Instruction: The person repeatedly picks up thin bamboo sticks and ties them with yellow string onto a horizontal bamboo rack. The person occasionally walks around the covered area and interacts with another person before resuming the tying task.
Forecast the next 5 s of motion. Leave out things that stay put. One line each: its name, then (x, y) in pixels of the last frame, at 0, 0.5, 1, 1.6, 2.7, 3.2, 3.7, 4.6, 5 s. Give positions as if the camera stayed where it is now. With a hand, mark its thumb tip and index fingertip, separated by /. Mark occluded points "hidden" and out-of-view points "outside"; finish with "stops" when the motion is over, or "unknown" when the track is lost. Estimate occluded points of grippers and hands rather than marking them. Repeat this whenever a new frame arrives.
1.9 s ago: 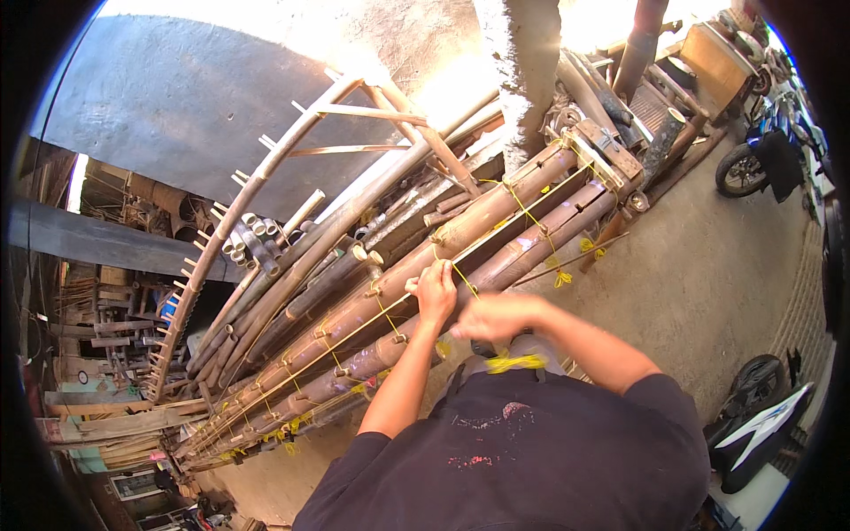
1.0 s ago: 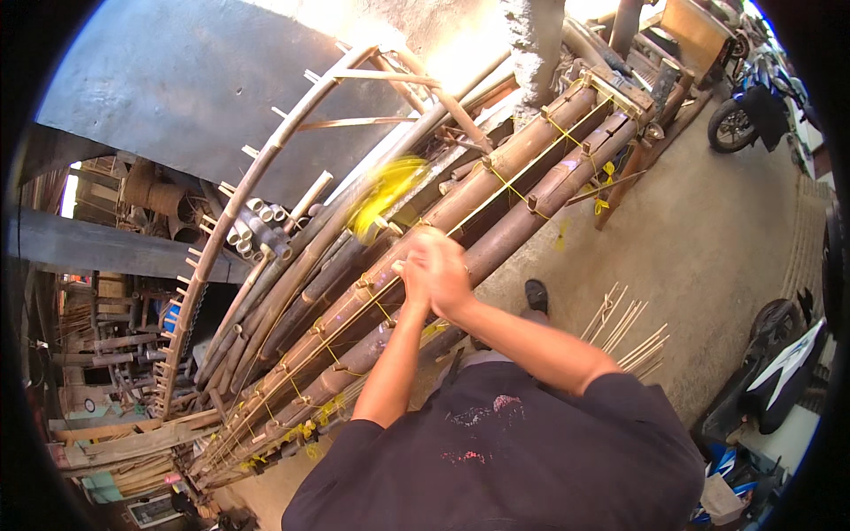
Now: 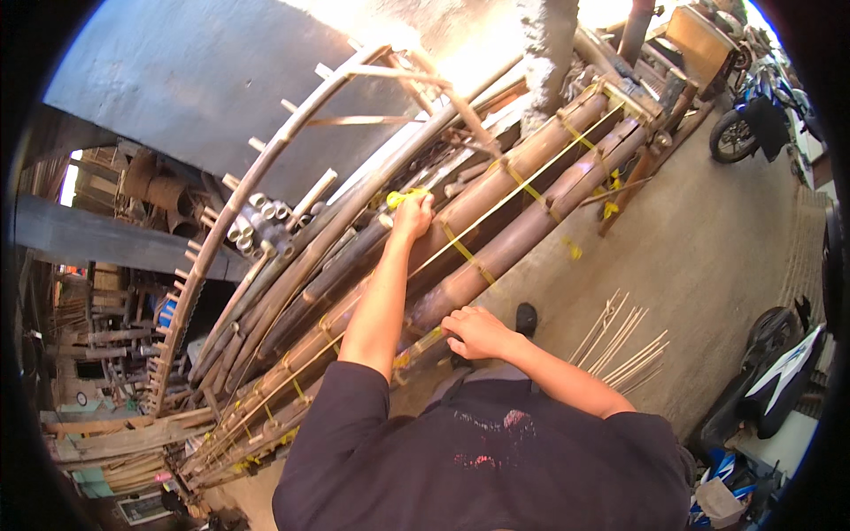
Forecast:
yellow string with bundled ends: (340, 292) (318, 287) (399, 315) (391, 300) stops
yellow string with bundled ends: (332, 344) (332, 344) (332, 344) (349, 350) (333, 342) (331, 349) stops
yellow string with bundled ends: hidden (291, 383) (291, 383) hidden hidden (289, 390) (226, 415) (246, 385) (279, 414)
left hand: (433, 198)/(431, 204) (394, 291)/(392, 282) (386, 293)/(388, 289) (337, 264)/(342, 263) (307, 271)/(315, 267) (300, 366)/(303, 360) (299, 365)/(302, 360) (303, 361)/(308, 359) (305, 359)/(309, 356)
right hand: (452, 341)/(451, 330) (322, 279)/(324, 286) (399, 353)/(410, 356) (402, 367)/(384, 374) (361, 395)/(373, 392) (334, 386)/(329, 384) (236, 364)/(250, 379) (242, 324)/(245, 334) (315, 448)/(328, 448)

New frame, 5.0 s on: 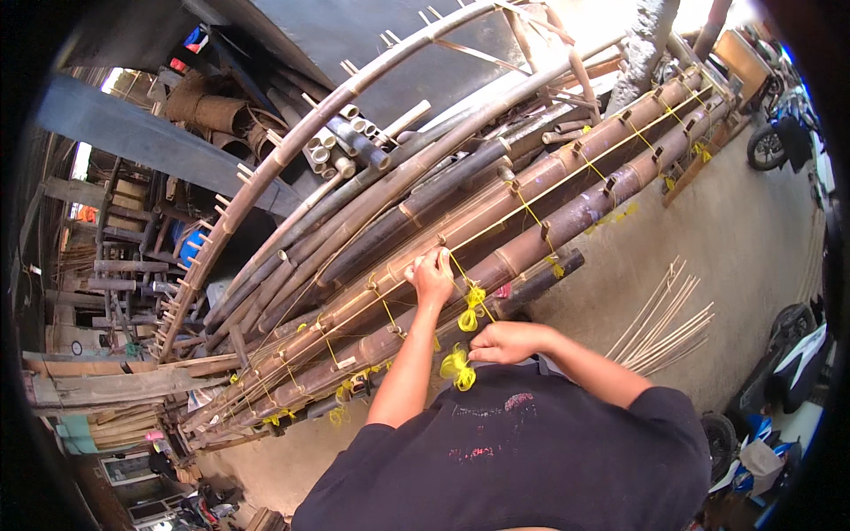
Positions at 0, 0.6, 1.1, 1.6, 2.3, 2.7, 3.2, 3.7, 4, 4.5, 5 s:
yellow string with bundled ends: (467, 285) (451, 270) stops
yellow string with bundled ends: (388, 312) (388, 312) (296, 289) (385, 327) (389, 309) stops
yellow string with bundled ends: (331, 348) (331, 348) (331, 348) (331, 348) (342, 353) (278, 341) (333, 357) (328, 350) stops
yellow string with bundled ends: hidden hidden hidden (289, 374) (289, 374) (289, 374) (289, 374) (298, 373) (290, 386) (243, 358) (287, 393)
left hand: (446, 252)/(444, 252) (409, 218)/(403, 210) (392, 298)/(387, 290) (379, 294)/(383, 293) (329, 298)/(331, 291) (334, 328)/(336, 323) (318, 326)/(326, 324) (291, 308)/(293, 298) (311, 360)/(303, 349) (295, 357)/(301, 354) (298, 356)/(302, 352)
right hand: (475, 358)/(491, 357) (460, 352)/(456, 340) (342, 291)/(343, 301) (392, 378)/(409, 378) (364, 387)/(361, 384) (291, 313)/(310, 303) (335, 397)/(353, 401) (329, 411)/(326, 402) (300, 378)/(293, 382) (227, 337)/(230, 325) (304, 430)/(320, 429)

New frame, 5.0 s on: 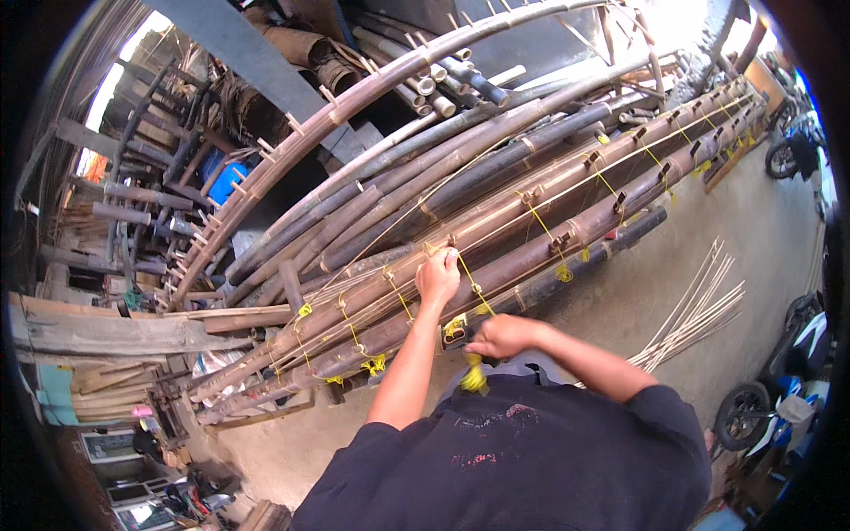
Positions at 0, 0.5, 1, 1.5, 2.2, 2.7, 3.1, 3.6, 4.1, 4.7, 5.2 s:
yellow string with bundled ends: (471, 283) (458, 265) (459, 267) (459, 267) (459, 267) (459, 267) (459, 267) hidden hidden hidden hidden
yellow string with bundled ends: (401, 297) (394, 302) (386, 308) (422, 321) (386, 278) (403, 303) stops
yellow string with bundled ends: (351, 325) (351, 325) (351, 325) (351, 325) (351, 325) (351, 325) (351, 325) (266, 377) (295, 284) (358, 314) (322, 335)
left hand: (454, 252)/(452, 252) (434, 198)/(433, 200) (410, 297)/(401, 292) (402, 294)/(392, 286) (398, 289)/(399, 289) (382, 256)/(389, 256) (360, 245)/(361, 238) (358, 324)/(352, 316) (347, 318)/(352, 314) (345, 256)/(349, 254) (321, 347)/(321, 337)
right hand: (471, 350)/(487, 349) (478, 337)/(483, 336) (405, 289)/(389, 299) (398, 295)/(392, 305) (357, 252)/(374, 267) (406, 374)/(417, 374) (404, 369)/(411, 357) (273, 362)/(273, 358) (305, 290)/(319, 310) (366, 377)/(380, 377) (348, 359)/(339, 358)

